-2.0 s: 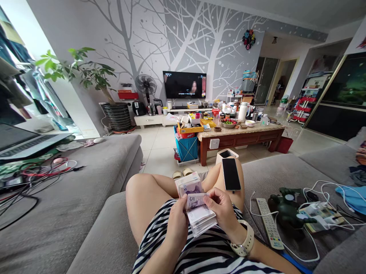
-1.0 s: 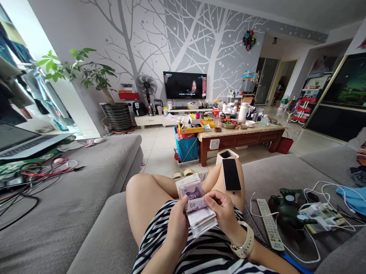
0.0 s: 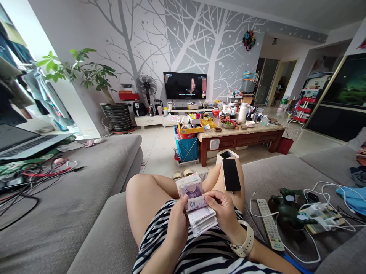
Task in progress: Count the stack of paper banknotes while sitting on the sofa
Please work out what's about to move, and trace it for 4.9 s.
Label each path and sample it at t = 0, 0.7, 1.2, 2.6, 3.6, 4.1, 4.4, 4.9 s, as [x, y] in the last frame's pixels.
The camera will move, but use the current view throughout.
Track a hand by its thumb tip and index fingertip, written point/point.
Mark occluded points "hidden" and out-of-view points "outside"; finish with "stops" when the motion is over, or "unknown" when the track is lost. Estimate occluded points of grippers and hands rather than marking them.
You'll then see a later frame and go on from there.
left hand: [188, 195]/[193, 197] [189, 194]/[194, 197] [194, 196]/[195, 193] [190, 195]/[194, 195] [192, 195]/[195, 194] [197, 199]/[197, 195] [194, 196]/[197, 198] [190, 195]/[197, 193]
right hand: [205, 197]/[201, 200] [209, 196]/[206, 211] [204, 198]/[211, 201] [207, 197]/[206, 203] [209, 195]/[208, 207] [208, 192]/[210, 200] [208, 192]/[210, 202] [207, 199]/[206, 203]

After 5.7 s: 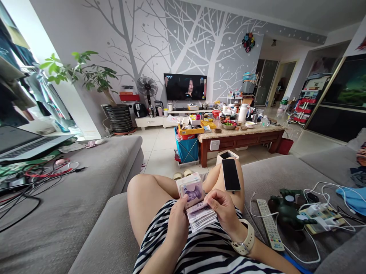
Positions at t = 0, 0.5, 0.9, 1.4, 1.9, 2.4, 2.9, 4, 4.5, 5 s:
left hand: [189, 194]/[196, 195] [193, 195]/[196, 193] [197, 199]/[197, 196] [190, 195]/[194, 199] [190, 196]/[193, 202] [191, 196]/[194, 198] [195, 197]/[196, 194] [190, 194]/[194, 197] [189, 196]/[193, 201] [190, 195]/[193, 193]
right hand: [207, 199]/[206, 206] [203, 197]/[210, 199] [206, 192]/[212, 200] [206, 195]/[209, 201] [206, 195]/[207, 200] [207, 197]/[208, 204] [204, 198]/[212, 203] [207, 194]/[207, 201] [207, 196]/[208, 203] [209, 196]/[209, 208]

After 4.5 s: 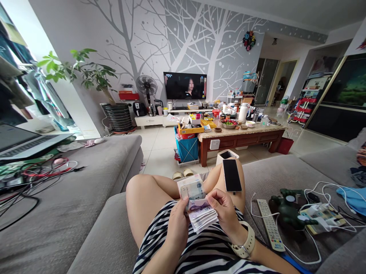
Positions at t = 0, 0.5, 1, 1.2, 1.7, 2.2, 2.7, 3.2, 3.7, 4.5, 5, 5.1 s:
left hand: [189, 197]/[193, 202] [190, 196]/[193, 194] [196, 200]/[196, 197] [194, 199]/[195, 198] [188, 195]/[194, 199] [188, 195]/[193, 197] [191, 197]/[194, 194] [195, 198]/[197, 193] [189, 196]/[195, 196] [196, 198]/[195, 203] [192, 196]/[196, 196] [190, 195]/[195, 196]
right hand: [208, 197]/[208, 204] [209, 197]/[210, 209] [209, 193]/[211, 201] [209, 193]/[212, 202] [210, 193]/[211, 203] [211, 194]/[211, 204] [209, 196]/[211, 204] [209, 193]/[211, 198] [210, 194]/[211, 202] [207, 195]/[213, 197] [209, 193]/[214, 202] [208, 195]/[213, 202]

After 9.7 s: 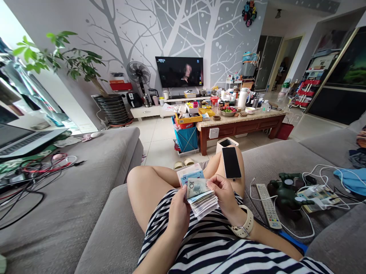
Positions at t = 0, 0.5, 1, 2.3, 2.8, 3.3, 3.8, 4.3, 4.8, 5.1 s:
left hand: [188, 185]/[194, 185] [188, 185]/[194, 183] [189, 185]/[194, 185] [188, 186]/[193, 186] [188, 185]/[193, 186] [192, 186]/[195, 184] [195, 188]/[196, 185] [188, 187]/[194, 185] stops

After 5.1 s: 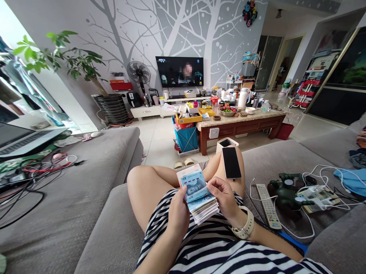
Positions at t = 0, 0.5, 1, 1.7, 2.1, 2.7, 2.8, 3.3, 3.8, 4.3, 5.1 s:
left hand: [188, 185]/[194, 186] [190, 185]/[193, 185] [195, 187]/[196, 186] [189, 187]/[195, 184] [189, 188]/[195, 186] [188, 186]/[193, 185] [188, 186]/[194, 184] [192, 186]/[195, 184] [194, 187]/[196, 186] [188, 186]/[194, 186] [190, 186]/[194, 185]
right hand: [208, 186]/[209, 193] [202, 191]/[210, 188] [206, 184]/[211, 190] [206, 185]/[210, 191] [206, 185]/[206, 189] [211, 183]/[209, 195] [209, 185]/[209, 195] [204, 188]/[212, 187] [208, 182]/[212, 189] [208, 182]/[210, 190] [206, 186]/[210, 192]

